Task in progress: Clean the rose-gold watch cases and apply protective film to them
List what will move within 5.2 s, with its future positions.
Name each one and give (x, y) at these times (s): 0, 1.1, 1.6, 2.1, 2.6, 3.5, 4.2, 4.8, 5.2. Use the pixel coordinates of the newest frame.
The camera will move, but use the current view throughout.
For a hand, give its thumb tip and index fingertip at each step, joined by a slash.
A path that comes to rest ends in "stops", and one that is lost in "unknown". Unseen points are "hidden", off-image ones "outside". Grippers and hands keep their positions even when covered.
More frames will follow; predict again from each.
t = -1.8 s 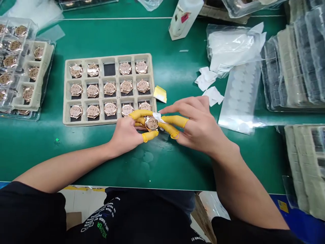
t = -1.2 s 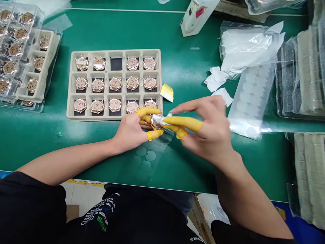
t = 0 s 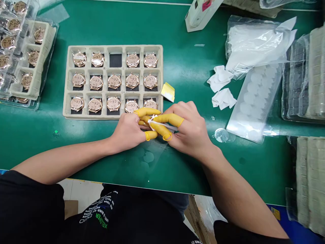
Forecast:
small white cleaning cloth: (156, 122) (178, 110) (167, 126) (169, 109) (175, 103) (202, 95) (160, 121) stops
right hand: (160, 123)/(159, 122) (184, 114)/(177, 115) (158, 128)/(159, 122) (180, 101)/(180, 100) (182, 105)/(187, 100) (203, 99)/(203, 93) (165, 124)/(159, 127) (159, 121)/(160, 121) (163, 116)/(163, 116)

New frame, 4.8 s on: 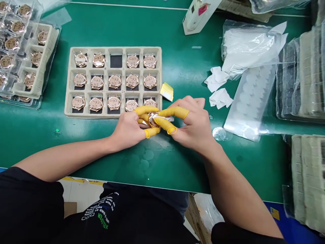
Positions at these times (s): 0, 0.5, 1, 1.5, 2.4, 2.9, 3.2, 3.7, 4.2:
rose-gold watch case: (154, 120) (152, 118) (154, 120) (155, 121) (156, 120) (157, 122) (157, 123) (156, 120) (162, 133)
small white cleaning cloth: (158, 119) (159, 118) outside (208, 15) (160, 119) (167, 124) (161, 127) (185, 103) (185, 103)
clear sheet of round protective films: (150, 152) (146, 151) (146, 151) (147, 149) (143, 156) (150, 151) (150, 152) (155, 146) (168, 145)
left hand: (160, 133)/(159, 112) (160, 133)/(158, 113) (159, 132)/(159, 115) (160, 132)/(160, 115) (161, 132)/(160, 111) (159, 134)/(161, 115) (160, 134)/(161, 115) (162, 133)/(158, 113) (162, 140)/(167, 127)
right hand: (159, 119)/(160, 119) (162, 114)/(162, 115) outside unknown

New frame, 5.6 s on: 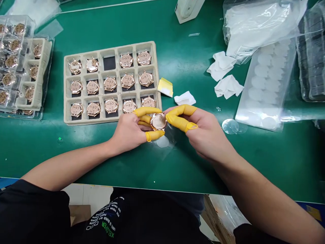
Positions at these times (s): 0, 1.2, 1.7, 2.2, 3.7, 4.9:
small yellow scraper card: (165, 87) (165, 87) (164, 87) (166, 122) (194, 95) hidden
clear sheet of round protective films: (161, 144) (161, 147) (163, 142) (161, 145) (163, 142) (145, 156)
left hand: (163, 136)/(162, 114) (163, 137)/(162, 113) (164, 137)/(161, 114) (162, 136)/(162, 114) (162, 135)/(162, 115) (160, 135)/(160, 127)
right hand: (167, 120)/(166, 119) (159, 122)/(162, 122) (163, 95)/(167, 84) (168, 130)/(164, 129) (185, 107)/(192, 92) (92, 71)/(87, 62)

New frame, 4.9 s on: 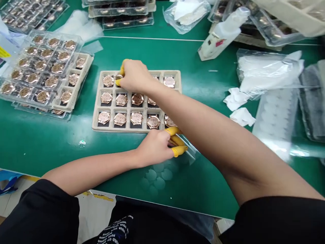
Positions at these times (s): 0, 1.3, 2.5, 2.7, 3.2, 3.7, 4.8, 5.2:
rose-gold watch case: (121, 80) (185, 135) (179, 137) (179, 137) (186, 137) (184, 136) (182, 138) (181, 138)
small white cleaning cloth: hidden (211, 124) (183, 135) (182, 134) (216, 122) stops
clear sheet of round protective films: (165, 169) (192, 152) (181, 163) (182, 164) (191, 164) (188, 167) (178, 167) (179, 166)
left hand: (182, 151)/(182, 143) (189, 150)/(183, 128) (186, 151)/(182, 131) (186, 151)/(181, 129) (188, 150)/(184, 130) (189, 150)/(182, 129) (185, 150)/(185, 131) (186, 150)/(185, 131)
right hand: (123, 84)/(119, 76) (208, 122)/(206, 122) (188, 136)/(186, 136) (188, 135)/(185, 136) (199, 135)/(197, 125) (204, 137)/(198, 137) (185, 138)/(186, 140) (186, 135)/(186, 138)

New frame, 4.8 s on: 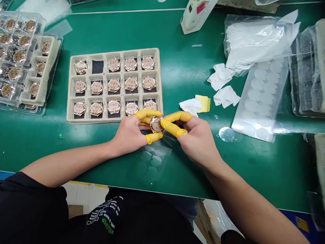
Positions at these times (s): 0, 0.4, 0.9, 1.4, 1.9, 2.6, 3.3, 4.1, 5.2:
rose-gold watch case: (157, 125) (157, 124) (158, 124) (158, 123) (157, 124) (158, 123) (102, 64) (94, 68) (94, 68)
rose-gold watch case: (81, 67) (81, 67) (81, 67) (81, 67) (81, 67) (81, 67) (81, 67) hidden (159, 122)
small white cleaning cloth: (190, 106) (190, 106) (190, 106) (190, 106) (190, 106) (190, 106) (190, 106) (190, 106) (184, 73)
small yellow scraper card: (203, 104) (203, 104) (203, 104) (203, 110) (170, 124) (187, 109) (189, 102) (190, 95) (190, 95)
clear sheet of round protective films: (155, 154) (156, 153) (158, 151) (157, 155) (154, 153) (156, 154) (150, 155) (148, 155) (156, 148)
left hand: (161, 137)/(162, 116) (162, 137)/(162, 117) (164, 137)/(161, 116) (162, 137)/(161, 116) (162, 137)/(162, 116) (162, 136)/(162, 114) (164, 137)/(166, 120) (163, 134)/(164, 125) (162, 135)/(161, 115)
right hand: (158, 124)/(163, 126) (158, 121)/(163, 124) (185, 110)/(191, 101) (201, 115)/(202, 105) (170, 126)/(168, 128) (182, 111)/(180, 107) (103, 68)/(102, 62) (81, 75)/(81, 54) (184, 72)/(185, 75)

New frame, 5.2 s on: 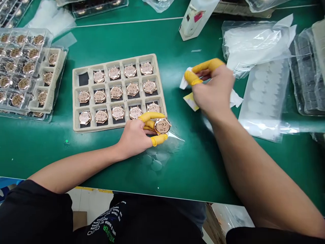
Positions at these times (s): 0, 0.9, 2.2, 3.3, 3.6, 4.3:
small white cleaning cloth: (186, 79) (171, 122) (185, 108) stops
clear sheet of round protective films: (162, 152) (161, 155) (165, 149) (170, 156) (173, 150) (165, 155)
right hand: (185, 78)/(187, 80) (168, 124)/(165, 124) (176, 126)/(169, 119) (179, 121)/(179, 127) (195, 107)/(195, 108) (165, 124)/(165, 123)

